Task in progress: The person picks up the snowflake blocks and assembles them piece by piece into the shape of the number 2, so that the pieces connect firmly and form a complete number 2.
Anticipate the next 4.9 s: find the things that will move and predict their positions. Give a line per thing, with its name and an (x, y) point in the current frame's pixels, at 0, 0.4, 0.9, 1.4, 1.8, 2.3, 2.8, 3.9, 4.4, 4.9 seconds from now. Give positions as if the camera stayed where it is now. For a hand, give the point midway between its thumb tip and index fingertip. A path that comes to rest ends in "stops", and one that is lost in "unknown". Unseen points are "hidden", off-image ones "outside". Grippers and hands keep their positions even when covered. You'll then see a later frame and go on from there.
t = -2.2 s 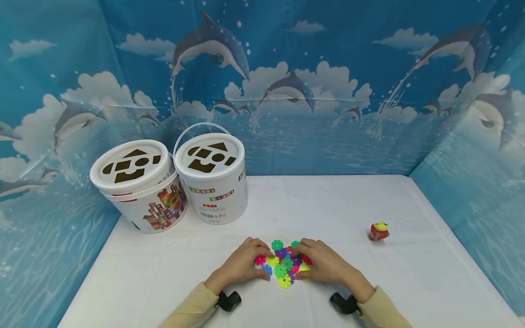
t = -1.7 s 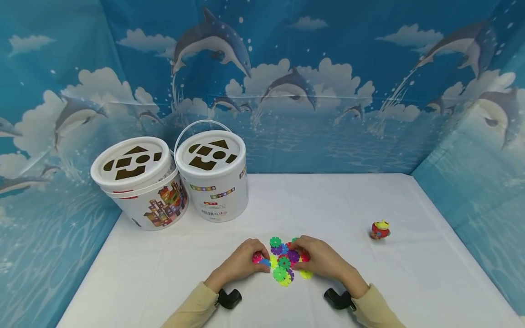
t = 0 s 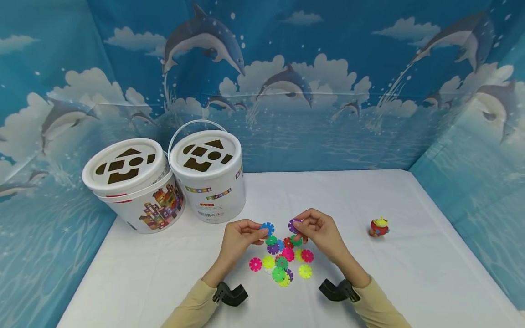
blue snowflake block: (267, 229) (269, 222) (272, 226) (273, 228) (273, 230) (274, 231) (275, 233) (266, 219) (265, 219) (263, 217)
purple snowflake block: (294, 225) (289, 220) (286, 225) (285, 227) (284, 229) (284, 230) (284, 232) (277, 219) (278, 217) (275, 215)
left hand: (273, 229) (274, 224) (277, 230) (278, 233) (279, 235) (278, 236) (281, 237) (271, 223) (270, 220) (266, 216)
right hand: (302, 224) (298, 219) (296, 223) (295, 226) (295, 228) (295, 228) (296, 229) (302, 244) (315, 253) (311, 251)

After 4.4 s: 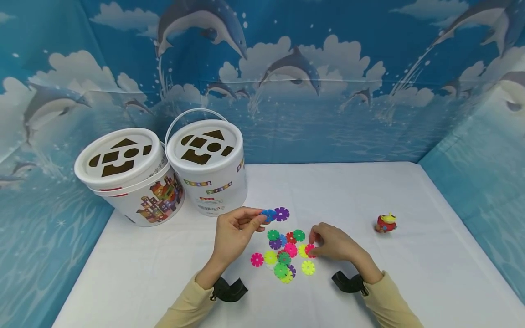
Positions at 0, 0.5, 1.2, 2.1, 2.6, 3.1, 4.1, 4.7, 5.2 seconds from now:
blue snowflake block: (268, 216) (265, 214) (267, 214) (267, 217) (265, 215) (262, 212) (256, 207) stops
purple snowflake block: (281, 214) (279, 212) (280, 213) (280, 217) (279, 216) (277, 212) (270, 206) stops
pink snowflake block: (310, 251) (309, 246) (299, 212) (300, 219) stops
left hand: (273, 217) (269, 213) (270, 215) (270, 219) (267, 213) (264, 211) (259, 205) stops
right hand: (318, 249) (315, 247) (308, 213) (311, 221) stops

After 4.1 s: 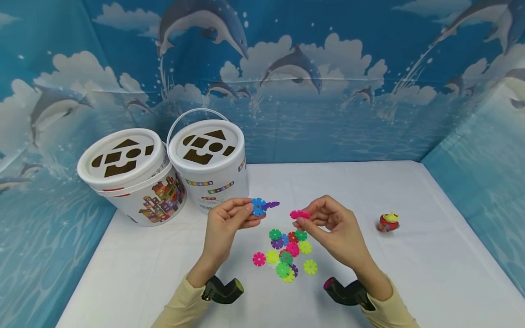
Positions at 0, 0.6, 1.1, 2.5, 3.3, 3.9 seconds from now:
blue snowflake block: (258, 207) (257, 207) (260, 208) (265, 210) (267, 212) (269, 214)
purple snowflake block: (272, 205) (271, 205) (274, 207) (278, 209) (280, 210) (282, 211)
left hand: (261, 204) (259, 203) (261, 204) (269, 214) (270, 214) (274, 217)

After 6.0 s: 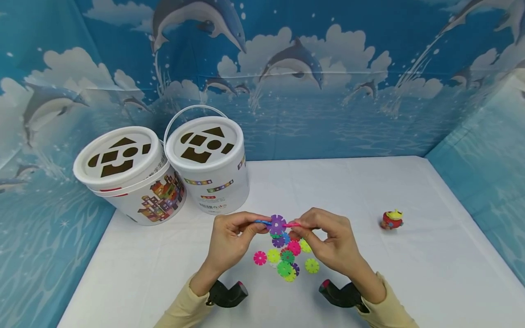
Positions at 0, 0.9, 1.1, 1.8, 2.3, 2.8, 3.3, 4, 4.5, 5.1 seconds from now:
blue snowflake block: (263, 222) (260, 218) (256, 217) (256, 215) (255, 213) (253, 213) (253, 213) (254, 216) stops
purple snowflake block: (276, 224) (273, 219) (270, 216) (269, 213) (269, 211) (266, 211) (267, 211) (268, 214) (271, 216) (269, 219)
pink snowflake block: (293, 225) (286, 216) (284, 213) (281, 211) (282, 209) (280, 209) (280, 209) (282, 212) (285, 215) (284, 218)
yellow snowflake block: (312, 266) (312, 266) (312, 266) (312, 266) (311, 262) (306, 247) (302, 233) (305, 218) stops
left hand: (275, 224) (274, 218) (272, 214) (270, 212) (270, 212) (267, 210) (267, 210) (267, 212) stops
right hand: (301, 232) (300, 219) (301, 216) (315, 263) (315, 265) (310, 253) (304, 234) (310, 213) stops

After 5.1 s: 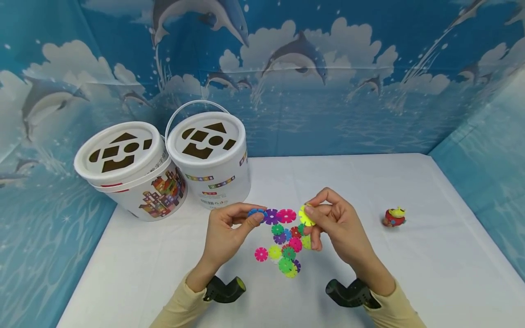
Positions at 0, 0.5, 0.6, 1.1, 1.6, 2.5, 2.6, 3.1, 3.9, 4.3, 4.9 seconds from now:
purple snowflake block: (272, 216) (269, 214) (270, 215) (271, 213) (272, 211) (272, 219) (272, 217) (270, 219) (274, 206) stops
pink snowflake block: (286, 216) (283, 212) (284, 213) (286, 211) (286, 210) (282, 219) (281, 219) (280, 223) (288, 204) (285, 202) (283, 204)
yellow snowflake block: (308, 215) (308, 219) (308, 219) (304, 220) (304, 215) (297, 220) (296, 221) (292, 224) (299, 212) (295, 208) (294, 211)
left hand: (270, 213) (268, 211) (268, 211) (270, 212) (271, 214) (283, 221) (282, 221) (282, 225) (268, 206) (265, 205) (262, 203)
right hand: (316, 210) (318, 213) (318, 213) (314, 213) (314, 209) (307, 215) (307, 215) (302, 218) (308, 203) (304, 207) (300, 214)

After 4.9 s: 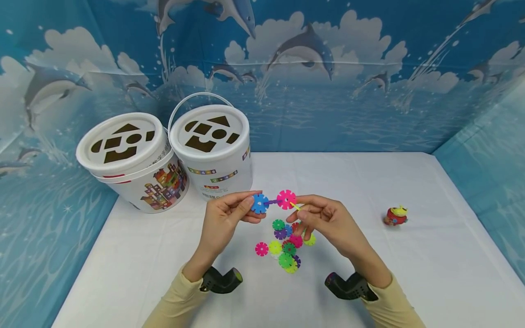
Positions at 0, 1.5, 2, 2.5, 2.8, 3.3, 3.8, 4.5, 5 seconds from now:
blue snowflake block: (259, 204) (251, 207) (256, 209) (246, 209) (244, 208) (240, 206) (240, 207) (238, 204) (239, 201)
purple snowflake block: (273, 202) (268, 203) (271, 205) (260, 203) (258, 201) (254, 199) (254, 200) (251, 198) (256, 197)
pink snowflake block: (286, 200) (281, 203) (283, 203) (272, 201) (270, 199) (267, 197) (267, 199) (263, 197) (266, 194)
yellow snowflake block: (297, 207) (290, 208) (293, 209) (285, 207) (284, 204) (280, 202) (280, 202) (276, 200) (278, 196)
green snowflake block: (305, 227) (305, 227) (305, 227) (305, 227) (304, 227) (307, 226) (298, 206) (300, 213) (304, 214)
left hand: (265, 198) (272, 204) (279, 208) (272, 207) (269, 205) (265, 203) (265, 203) (263, 197) (265, 193)
right hand: (303, 210) (299, 215) (305, 210) (303, 207) (308, 219) (315, 226) (308, 205) (312, 211) (315, 211)

